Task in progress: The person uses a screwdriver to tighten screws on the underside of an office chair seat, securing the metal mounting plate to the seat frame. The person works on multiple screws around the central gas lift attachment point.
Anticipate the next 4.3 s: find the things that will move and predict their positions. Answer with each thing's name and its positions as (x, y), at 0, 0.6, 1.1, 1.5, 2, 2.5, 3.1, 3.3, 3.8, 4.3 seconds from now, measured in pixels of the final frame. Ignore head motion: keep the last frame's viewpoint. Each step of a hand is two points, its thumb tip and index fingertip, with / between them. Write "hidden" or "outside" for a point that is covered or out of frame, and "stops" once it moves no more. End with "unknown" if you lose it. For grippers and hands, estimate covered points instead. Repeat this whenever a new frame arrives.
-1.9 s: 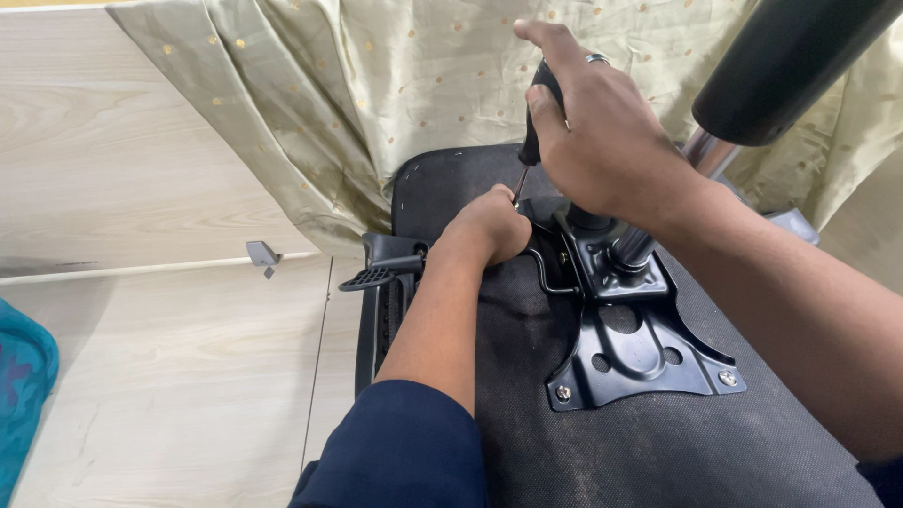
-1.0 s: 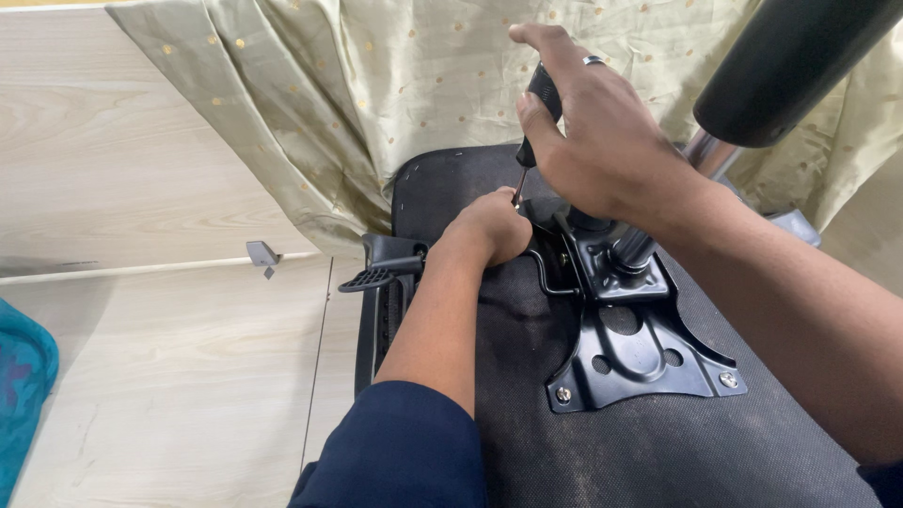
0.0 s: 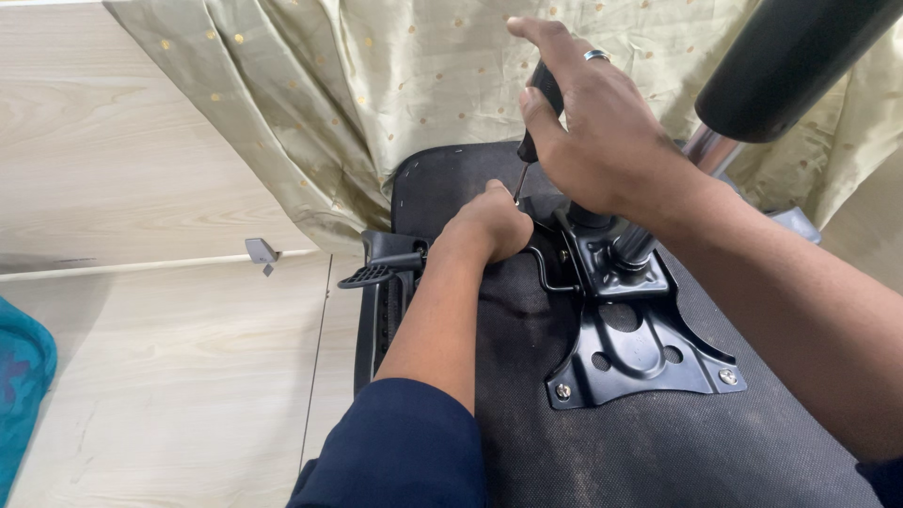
left hand: (505, 225)/(490, 193) (505, 227)/(504, 192) (506, 227)/(508, 193) (508, 223)/(492, 195) (502, 229)/(505, 195) (505, 228)/(507, 193) (505, 229)/(507, 191) (507, 228)/(507, 190) (505, 228)/(512, 192) (505, 227)/(501, 195)
right hand: (527, 94)/(518, 16) (525, 101)/(517, 31) (529, 95)/(529, 9) (528, 86)/outside (527, 101)/(522, 36) (526, 101)/(516, 28) (527, 104)/(517, 58) (534, 96)/(517, 22) (527, 101)/(517, 35) (531, 104)/(526, 35)

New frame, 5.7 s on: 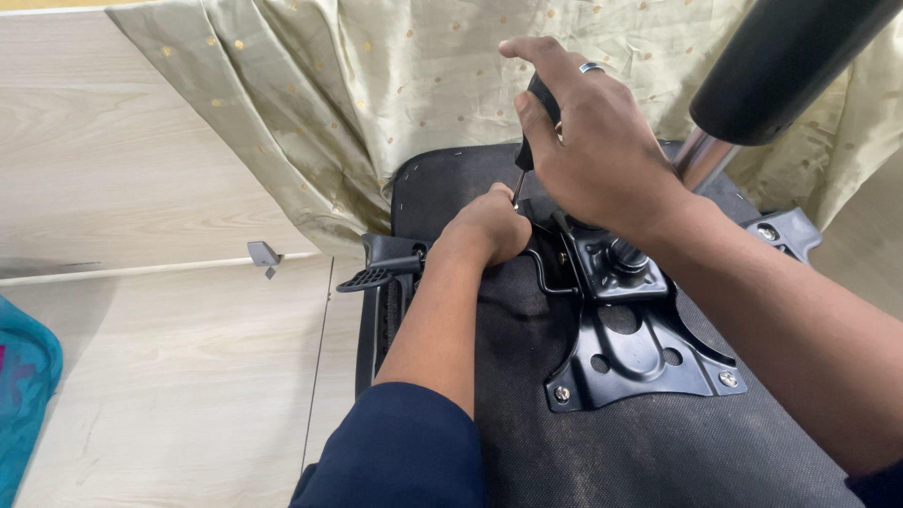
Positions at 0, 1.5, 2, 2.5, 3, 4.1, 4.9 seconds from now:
right hand: (525, 109)/(512, 48) (514, 99)/(506, 45) (530, 103)/(522, 29) (521, 101)/(512, 25) (523, 113)/(516, 65) (529, 108)/(522, 57) (520, 104)/(516, 66)

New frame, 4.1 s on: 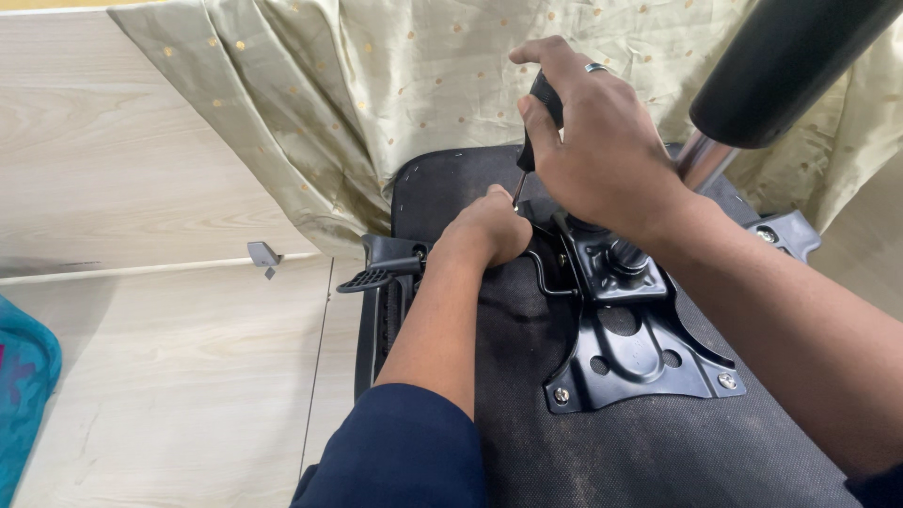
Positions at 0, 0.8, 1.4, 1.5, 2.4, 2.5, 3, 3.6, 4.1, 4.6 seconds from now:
right hand: (531, 108)/(525, 57) (522, 104)/(518, 66) (532, 104)/(518, 60) (526, 106)/(517, 68) (528, 107)/(517, 40) (529, 110)/(517, 53) (524, 113)/(515, 64) (532, 96)/(524, 25) (521, 105)/(514, 58) (526, 109)/(519, 61)

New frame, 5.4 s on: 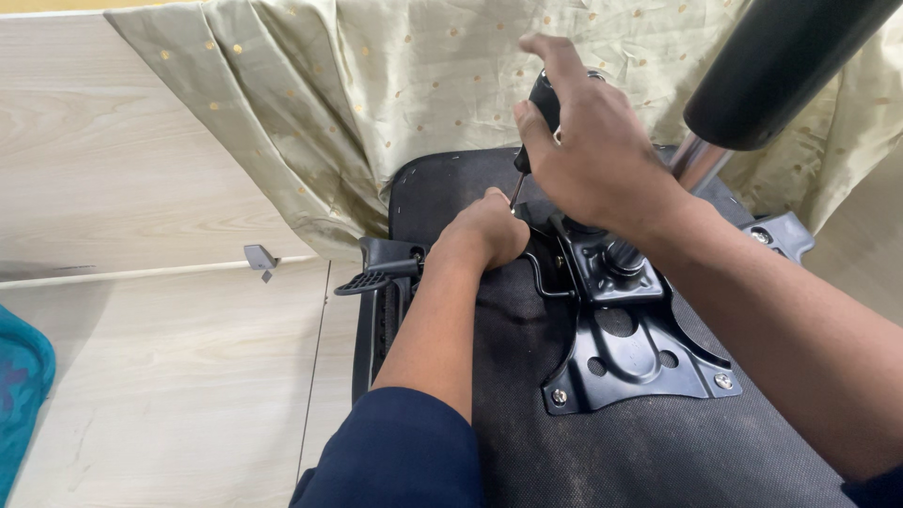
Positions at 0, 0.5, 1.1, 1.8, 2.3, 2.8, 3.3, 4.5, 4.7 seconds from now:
right hand: (519, 106)/(528, 33) (522, 96)/(513, 41) (520, 106)/(517, 86) (526, 105)/(517, 57) (527, 116)/(524, 70) (524, 121)/(524, 80) (519, 115)/(513, 61) (524, 112)/(529, 50) (526, 114)/(524, 45)

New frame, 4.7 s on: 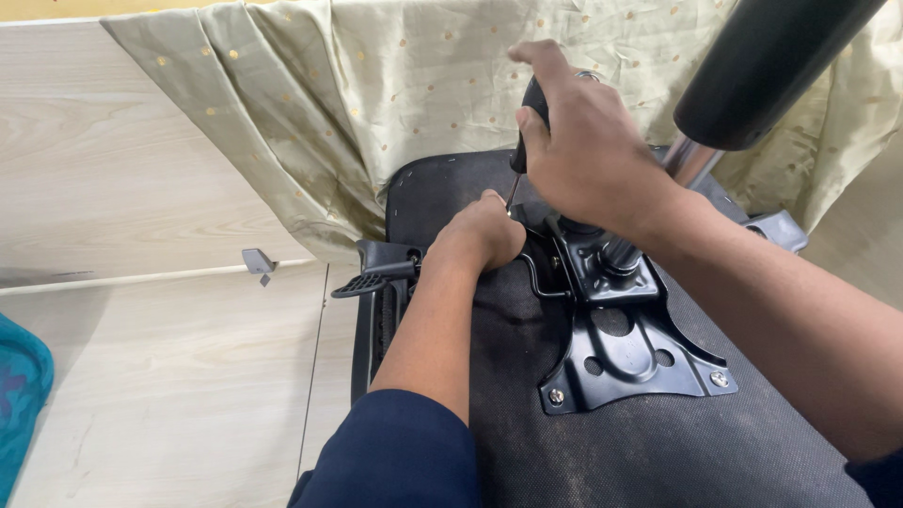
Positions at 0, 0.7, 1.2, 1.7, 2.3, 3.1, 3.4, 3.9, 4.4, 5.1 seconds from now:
right hand: (520, 119)/(517, 52) (517, 124)/(503, 63) (522, 122)/(510, 52) (519, 119)/(513, 83) (511, 119)/(513, 94) (506, 126)/(523, 116) (507, 121)/(525, 106) (512, 120)/(524, 100) (516, 135)/(516, 107) (516, 126)/(547, 102)

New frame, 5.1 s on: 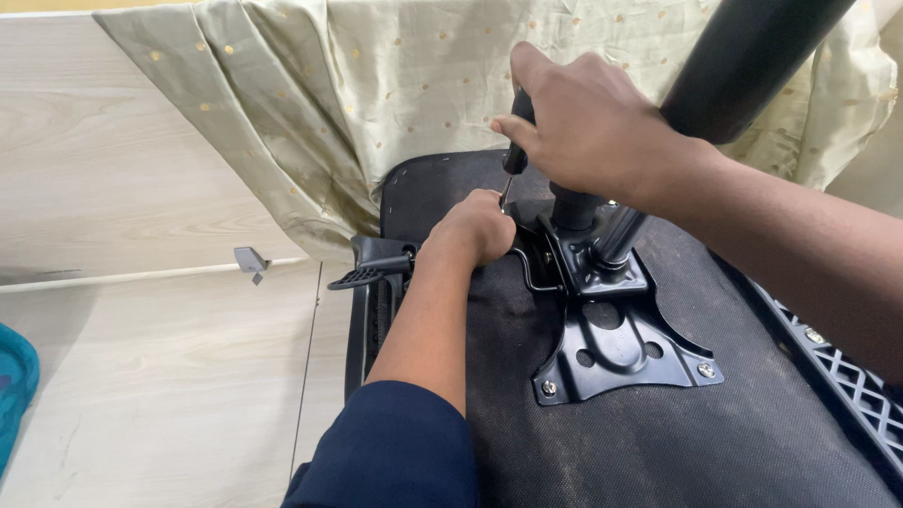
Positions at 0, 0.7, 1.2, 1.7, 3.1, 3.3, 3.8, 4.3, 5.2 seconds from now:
black-handled screwdriver: (518, 147) (521, 144) (517, 148) (515, 145) (515, 147) (516, 149) (515, 149) (521, 149) (535, 183)
small silver screw: (501, 210) (498, 212) (497, 216) (498, 213) (498, 213) (497, 213) (497, 214) (505, 214) (520, 221)
left hand: (492, 229)/(499, 205) (492, 227)/(485, 247) (490, 227)/(480, 244) (505, 238)/(489, 249) (506, 244)/(488, 253) (506, 244)/(488, 253) (503, 252)/(488, 248) (491, 278)/(486, 242) (529, 366)/(545, 354)
right hand: (510, 125)/(540, 103) (505, 112)/(530, 98) (511, 111)/(525, 94) (507, 115)/(522, 95) (501, 121)/(516, 98) (498, 119)/(521, 87) (505, 121)/(527, 93) (506, 121)/(532, 98) (523, 183)/(522, 153)

